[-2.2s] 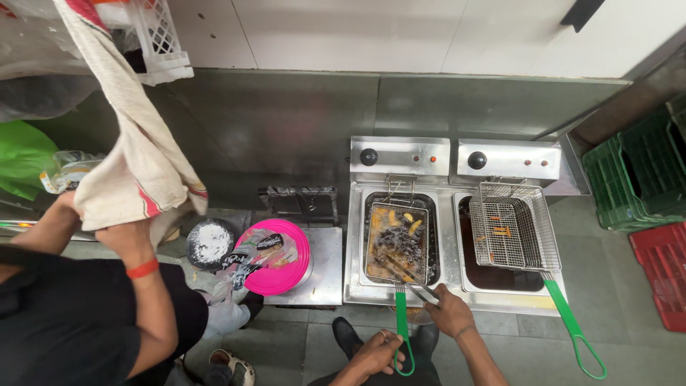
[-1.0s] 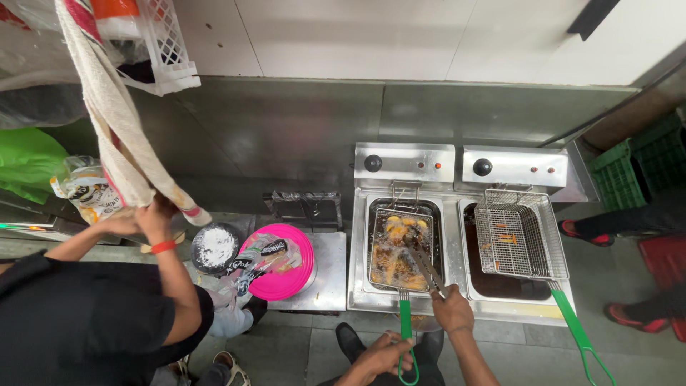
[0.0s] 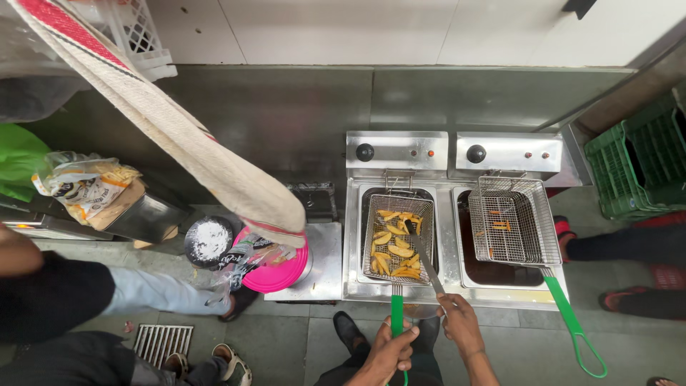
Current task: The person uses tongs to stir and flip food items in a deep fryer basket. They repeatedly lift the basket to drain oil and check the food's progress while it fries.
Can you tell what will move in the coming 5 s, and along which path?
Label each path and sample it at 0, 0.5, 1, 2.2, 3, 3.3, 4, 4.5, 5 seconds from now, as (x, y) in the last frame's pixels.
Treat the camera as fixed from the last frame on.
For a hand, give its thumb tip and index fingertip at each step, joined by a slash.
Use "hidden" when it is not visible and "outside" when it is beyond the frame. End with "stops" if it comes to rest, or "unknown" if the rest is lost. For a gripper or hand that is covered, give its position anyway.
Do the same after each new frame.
metal tongs: (427, 264) (427, 264) (417, 250) (412, 249) (395, 252) (405, 278) (406, 272) (416, 251) (425, 255)
left hand: (415, 331)/(406, 326) (419, 317)/(410, 319) (402, 312)/(406, 317) stops
right hand: (441, 296)/(438, 302) (439, 297)/(437, 302) (423, 273)/(431, 282) (427, 268)/(429, 282) (412, 266)/(411, 277) (420, 276)/(413, 286) (428, 283)/(417, 298) (430, 271)/(418, 277) (433, 273)/(429, 280)

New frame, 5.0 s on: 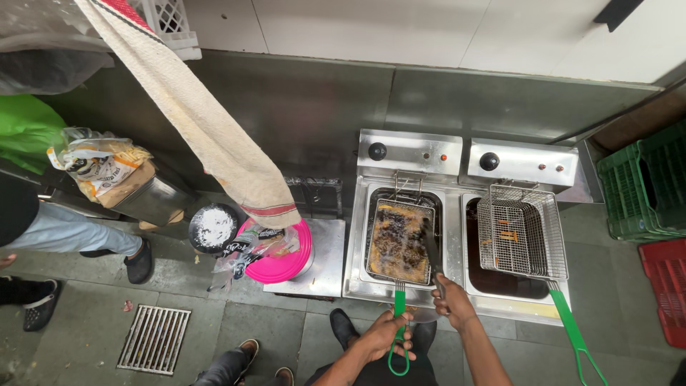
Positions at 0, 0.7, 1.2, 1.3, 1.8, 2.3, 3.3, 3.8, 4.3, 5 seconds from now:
wire fryer basket with green handle: (401, 242) (401, 243) (402, 243) (402, 244) (403, 244) (401, 242) (406, 243) (404, 242) (411, 247) (418, 252)
metal tongs: (433, 257) (412, 278) (421, 286) (432, 285) (441, 278) (444, 277) (419, 251) (422, 260) (451, 292) (462, 298)
right hand: (440, 276)/(435, 283) (421, 294)/(428, 282) (427, 295)/(435, 278) (434, 292)/(441, 276) (442, 287)/(447, 269) (457, 291)/(457, 271) (432, 271)/(440, 259) (427, 273)/(434, 262) (459, 306)/(460, 287) (470, 311)/(471, 290)

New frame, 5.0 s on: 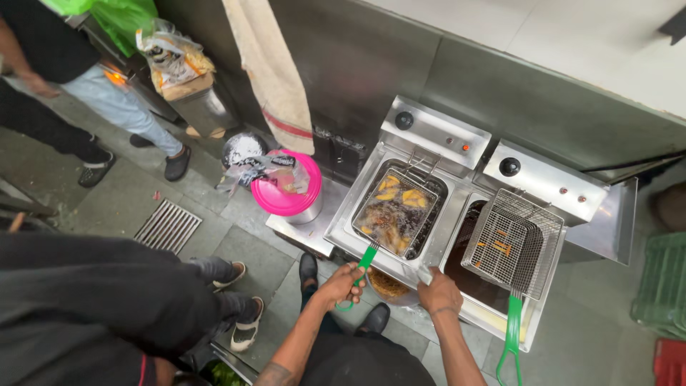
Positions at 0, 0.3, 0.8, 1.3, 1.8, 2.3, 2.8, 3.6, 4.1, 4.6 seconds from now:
metal tongs: (418, 271) (419, 261) (412, 261) (430, 240) (424, 244) (417, 252) (418, 245) (416, 240) (427, 247) (426, 251)
golden potato wedge: hidden hidden hidden hidden hidden hidden hidden (394, 211) (406, 202) (405, 201)
left hand: (363, 268)/(370, 272) (365, 268)/(371, 273) (370, 269)/(375, 273) (356, 279)/(359, 285) (354, 281)/(354, 286) (356, 284)/(357, 287) (362, 283)/(363, 283) (363, 277)/(363, 280) (364, 264)/(363, 274) (344, 235)/(333, 229)
right hand: (420, 284)/(431, 269) (421, 288)/(435, 279) (419, 291)/(415, 304) (433, 283)/(424, 294) (428, 283)/(420, 295) (418, 276)/(432, 276) (418, 259)/(430, 254) (423, 261)/(431, 262) (431, 278)/(440, 280) (432, 287)/(442, 282)

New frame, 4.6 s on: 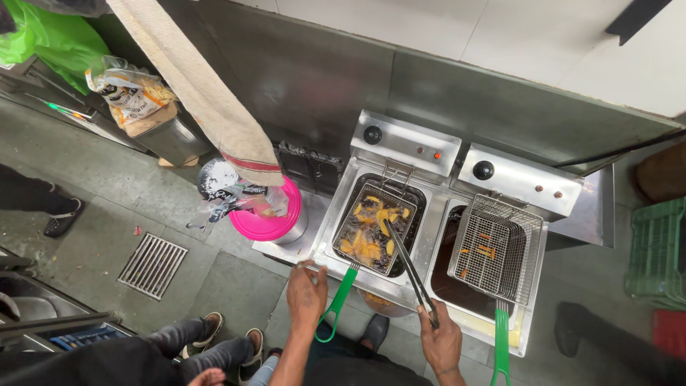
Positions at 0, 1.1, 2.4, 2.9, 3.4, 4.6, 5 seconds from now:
left hand: (323, 269)/(312, 263) (374, 232)/(373, 217) (371, 230)/(373, 212) (375, 228)/(373, 220) (374, 235)/(373, 226) (336, 277)/(335, 279) (331, 304)/(339, 292)
right hand: (420, 309)/(430, 301) (420, 316)/(428, 305) (418, 316)/(423, 309) (417, 316)/(420, 308) (415, 319)/(418, 312) (404, 291)/(413, 290) (407, 296)/(417, 296)

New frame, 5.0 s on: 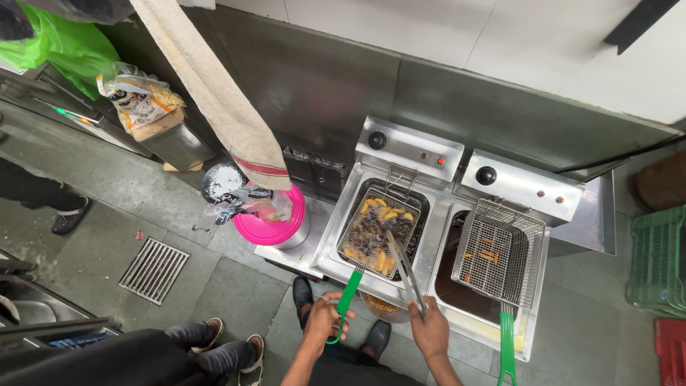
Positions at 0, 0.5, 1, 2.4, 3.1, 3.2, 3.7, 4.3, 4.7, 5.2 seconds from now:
metal tongs: (405, 272) (411, 280) (415, 275) (408, 284) (405, 291) stops
beige towel with red stripes: (214, 94) (214, 94) (197, 75) (206, 98) (229, 112) (229, 114) (234, 126) (233, 128) (235, 130) (225, 135)
left hand: (335, 308)/(343, 296) (270, 195)/(247, 191) (234, 148)/(215, 142) (286, 228)/(279, 237) (287, 241)/(281, 243) (288, 242)/(282, 247) (287, 247)/(284, 245) (283, 249)/(281, 250) (287, 253)/(282, 253) (271, 259)/(262, 255)
right hand: (410, 303)/(420, 303) (421, 318)/(415, 319) (422, 315)/(414, 314) (424, 312)/(405, 322) (421, 309)/(401, 323) (421, 309)/(402, 321) (423, 315)/(404, 328) stops

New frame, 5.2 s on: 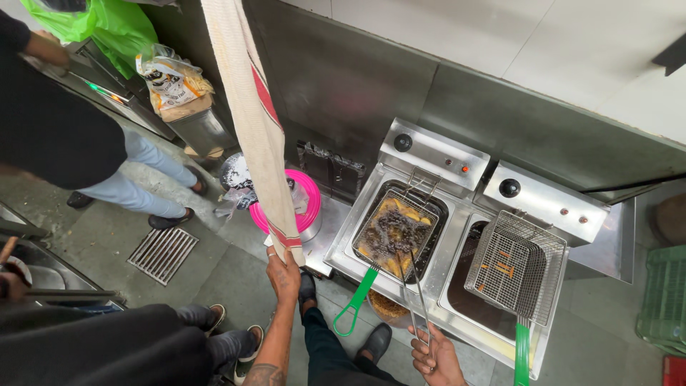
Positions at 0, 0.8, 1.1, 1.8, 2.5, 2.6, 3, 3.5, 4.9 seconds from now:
wire fryer basket with green handle: (396, 236) (396, 236) (396, 236) (396, 236) (396, 236) (396, 236) (395, 228) (369, 219) (366, 227)
metal tongs: (414, 298) (414, 294) (411, 294) (405, 295) (392, 294) (392, 289) (392, 292) (396, 264) (404, 266)
beige towel with red stripes: (255, 123) (255, 121) (258, 120) outside stops
left hand: (288, 249)/(280, 244) (286, 262)/(283, 259) (297, 262)/(296, 263) (330, 268)/(333, 275) (400, 290)/(395, 295) (400, 291)/(395, 296) (363, 307)/(363, 306) (342, 322)/(341, 322) (347, 301)/(346, 304)
right hand: (431, 323)/(411, 331) (429, 321)/(411, 329) (427, 320)/(408, 329) (415, 324)/(405, 331) (397, 322)/(386, 326) (393, 321)/(387, 317) (386, 316)/(379, 321) (388, 291)/(389, 297) (390, 265)/(420, 258)

